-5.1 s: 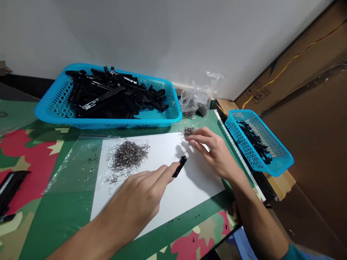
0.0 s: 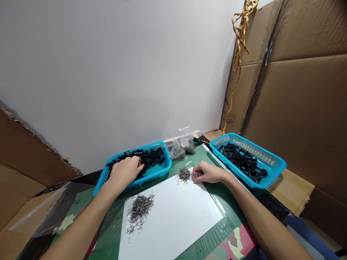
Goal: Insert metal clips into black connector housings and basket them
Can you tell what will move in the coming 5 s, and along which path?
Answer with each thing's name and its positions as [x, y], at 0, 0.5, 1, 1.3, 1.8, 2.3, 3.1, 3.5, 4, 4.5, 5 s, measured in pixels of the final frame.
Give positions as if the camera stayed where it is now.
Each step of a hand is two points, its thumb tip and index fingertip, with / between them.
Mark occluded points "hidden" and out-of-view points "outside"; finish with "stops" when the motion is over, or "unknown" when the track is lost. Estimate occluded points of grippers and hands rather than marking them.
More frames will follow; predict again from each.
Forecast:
black connector housing: hidden hidden [151, 177] [162, 197] [163, 206] [158, 204] [157, 203] [157, 203] [161, 204] stops
thin metal pin tool: hidden hidden [189, 179] [185, 181] [181, 196] [181, 194] hidden hidden [177, 202] [174, 208] [177, 202]
left hand: [144, 165]/[138, 165] [144, 163]/[137, 164] [152, 172]/[146, 181] [161, 201]/[159, 205] [166, 220]/[172, 213] [167, 213]/[171, 211] [164, 211]/[171, 208] [165, 210]/[170, 210] [163, 211]/[166, 222] [163, 208]/[166, 221] [166, 211]/[172, 210]
right hand: [194, 182]/[196, 181] [185, 177]/[190, 177] [178, 187]/[181, 186] [174, 190]/[174, 189] [164, 220]/[166, 211] [165, 219]/[169, 206] [166, 209]/[165, 207] [167, 210]/[165, 212] [161, 217]/[165, 216] [169, 215]/[164, 216] [172, 205]/[171, 207]

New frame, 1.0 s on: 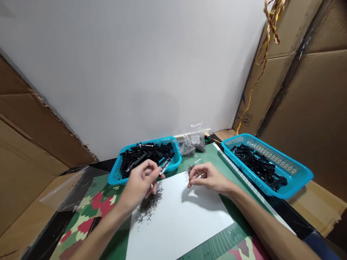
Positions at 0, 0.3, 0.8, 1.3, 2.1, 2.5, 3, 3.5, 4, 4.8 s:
black connector housing: [162, 170] [172, 190] [173, 200] [168, 197] [166, 195] [167, 196] [170, 197] [168, 197] [170, 196] [182, 205]
thin metal pin tool: [200, 176] [196, 178] [191, 192] [191, 190] hidden hidden [187, 197] [183, 203] [187, 198] [189, 198]
left hand: [163, 165]/[157, 172] [171, 194]/[169, 197] [176, 213]/[181, 208] [176, 206]/[180, 205] [174, 204]/[179, 202] [174, 204]/[179, 204] [172, 204]/[175, 216] [173, 202]/[175, 214] [176, 205]/[181, 204] [183, 211]/[182, 222]
right hand: [189, 183]/[191, 182] [185, 185]/[184, 184] [174, 214]/[176, 205] [175, 213]/[178, 200] [176, 203]/[174, 200] [176, 204]/[175, 205] [171, 210]/[174, 209] [178, 209]/[174, 209] [182, 200]/[180, 201] [191, 200]/[188, 203]

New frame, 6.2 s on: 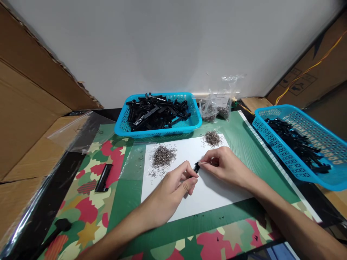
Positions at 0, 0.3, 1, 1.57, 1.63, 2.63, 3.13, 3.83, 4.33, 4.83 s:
black connector housing: [196, 169] [195, 168] [196, 169] [196, 171] [196, 171] [191, 167] [204, 208] [203, 214] [202, 213] [205, 209]
thin metal pin tool: [201, 160] [205, 151] [204, 151] [205, 151] [205, 151] [215, 135] [182, 154] [174, 164] [175, 167] [190, 165]
left hand: [198, 175]/[194, 182] [199, 176]/[195, 181] [197, 177]/[191, 185] [196, 181]/[192, 186] [196, 181]/[193, 187] [191, 171]/[192, 168] [195, 220]/[200, 226] [200, 227]/[201, 228] [199, 227]/[202, 226] [192, 219]/[203, 225]
right hand: [202, 164]/[200, 170] [207, 155]/[200, 160] [201, 147]/[202, 156] [201, 154]/[201, 165] [202, 153]/[202, 166] [215, 140]/[208, 141] [178, 158]/[179, 160] [173, 171]/[168, 173] [172, 176]/[171, 177] [191, 167]/[188, 169]

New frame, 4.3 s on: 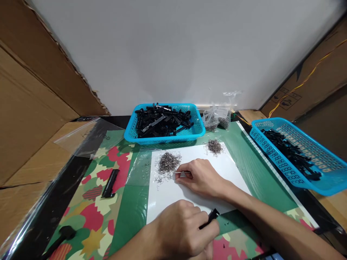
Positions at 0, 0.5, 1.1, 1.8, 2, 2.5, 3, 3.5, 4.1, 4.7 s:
black connector housing: [209, 219] [212, 213] [211, 218] [194, 168] [185, 158] [183, 161] [182, 161] [181, 157] [187, 161] [187, 164]
thin metal pin tool: [181, 173] [196, 171] [192, 173] [211, 142] [204, 150] [197, 163] [195, 182] [199, 178] stops
left hand: [207, 232]/[209, 232] [201, 223]/[212, 229] [204, 227]/[213, 232] [199, 182]/[204, 173] [188, 166]/[193, 164] [188, 167]/[187, 170] [187, 166]/[187, 172] [187, 165]/[186, 169] [188, 169]/[189, 158] [186, 170]/[193, 162]
right hand: [179, 181]/[177, 182] [197, 173]/[194, 174] [191, 179]/[187, 179] [205, 147]/[209, 153] [198, 160]/[201, 162] [192, 170]/[192, 170] [200, 173]/[192, 170] [198, 169]/[194, 170] [195, 172]/[191, 175] [194, 176]/[186, 178]

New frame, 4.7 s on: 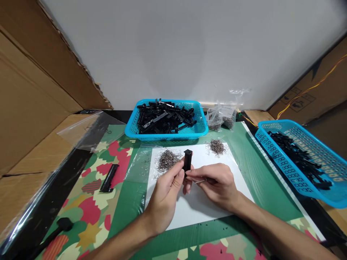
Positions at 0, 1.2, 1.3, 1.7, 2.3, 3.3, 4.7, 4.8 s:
black connector housing: [187, 163] [196, 167] [198, 163] [194, 163] [195, 170] [194, 168] [196, 175] [196, 175]
thin metal pin tool: [198, 182] hidden hidden [202, 171] [200, 188] [202, 180] [201, 160] [202, 160]
left hand: [186, 170]/[193, 161] [181, 162]/[188, 160] [192, 174]/[186, 160] [185, 169]/[187, 163] [182, 170]/[191, 163] [188, 172]/[189, 165] [190, 179]/[194, 179] [189, 179]/[193, 180]
right hand: [193, 177]/[185, 179] [196, 169]/[198, 167] [197, 166]/[201, 164] [201, 165]/[199, 160] [197, 174]/[194, 172] [197, 174]/[197, 174] [196, 164]/[197, 176] [197, 165]/[198, 178]

